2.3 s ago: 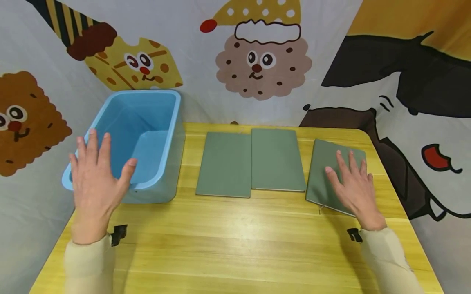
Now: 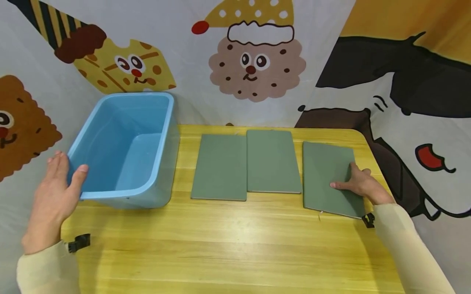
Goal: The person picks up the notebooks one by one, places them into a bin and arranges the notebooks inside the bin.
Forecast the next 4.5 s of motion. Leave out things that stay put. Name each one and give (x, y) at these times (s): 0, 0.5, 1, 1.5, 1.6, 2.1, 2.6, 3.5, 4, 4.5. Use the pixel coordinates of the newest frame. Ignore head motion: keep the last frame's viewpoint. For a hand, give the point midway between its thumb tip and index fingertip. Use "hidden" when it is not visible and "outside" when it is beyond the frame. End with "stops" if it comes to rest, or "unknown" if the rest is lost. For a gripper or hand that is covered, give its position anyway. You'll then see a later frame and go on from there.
green notebook: (331, 179) (328, 178) (329, 178) (335, 178) (336, 179) (346, 179) (349, 174) (311, 166) (271, 160) (222, 149)
right hand: (347, 172) (344, 183) (348, 173) (353, 168) (356, 168) (370, 166) (378, 164) (343, 155) (303, 147) (257, 133)

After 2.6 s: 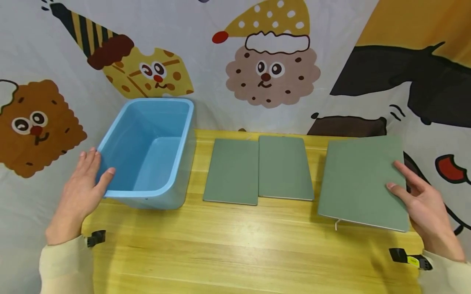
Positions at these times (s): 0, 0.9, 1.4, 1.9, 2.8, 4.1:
green notebook: (364, 181) (324, 170) (285, 162) (239, 150) (180, 129) (155, 148)
right hand: (395, 172) (357, 161) (317, 151) (272, 136) (205, 113) (170, 130)

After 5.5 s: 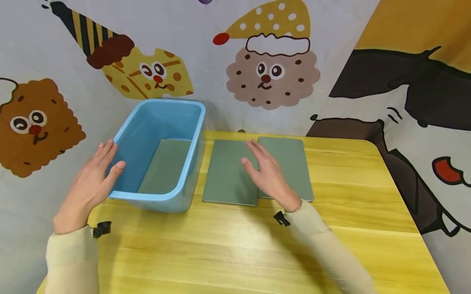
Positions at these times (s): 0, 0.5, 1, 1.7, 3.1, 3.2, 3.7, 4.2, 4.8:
green notebook: (286, 167) (286, 167) (286, 167) (283, 167) (293, 172) (293, 172) (295, 172) (297, 174) (292, 171)
right hand: (246, 149) (287, 162) (296, 171) (294, 170) (306, 165) (308, 165) (317, 163) (320, 163) (318, 159)

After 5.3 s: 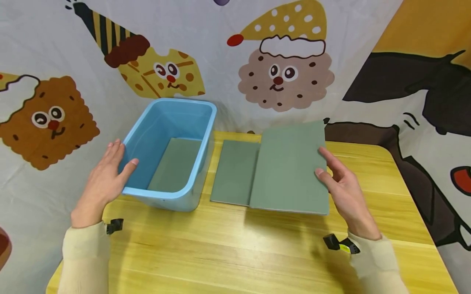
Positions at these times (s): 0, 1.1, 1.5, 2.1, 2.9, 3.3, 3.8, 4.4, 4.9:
green notebook: (291, 168) (221, 151) (196, 147) (177, 140) (163, 146) (175, 163) stops
right hand: (320, 158) (254, 137) (226, 133) (199, 126) (179, 128) (174, 131) (202, 143) (239, 164) (248, 178)

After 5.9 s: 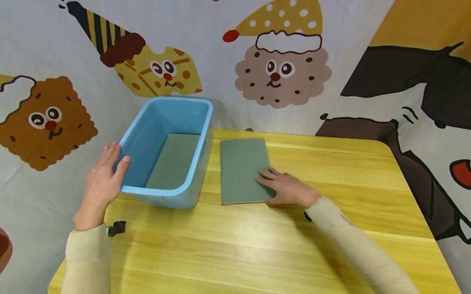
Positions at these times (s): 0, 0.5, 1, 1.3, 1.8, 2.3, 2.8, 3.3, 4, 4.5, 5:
green notebook: (245, 171) (245, 171) (245, 171) (245, 171) (248, 172) (254, 172) (260, 174) (261, 172) (261, 168) (248, 161) (223, 155)
right hand: (262, 192) (259, 170) (258, 168) (261, 163) (263, 159) (272, 157) (279, 159) (284, 156) (288, 151) (280, 143) (257, 135)

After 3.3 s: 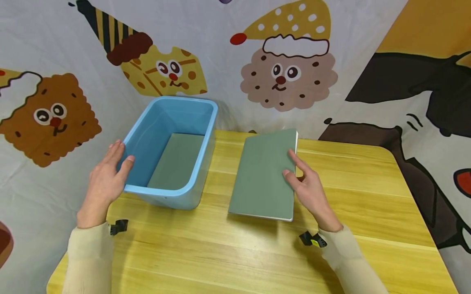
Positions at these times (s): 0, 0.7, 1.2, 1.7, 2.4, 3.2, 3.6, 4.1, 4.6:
green notebook: (266, 175) (266, 170) (255, 163) (229, 156) (206, 146) (180, 141) (172, 141) (168, 146) (174, 160)
right hand: (289, 159) (293, 154) (286, 146) (263, 137) (237, 125) (203, 121) (193, 121) (183, 127) (204, 132)

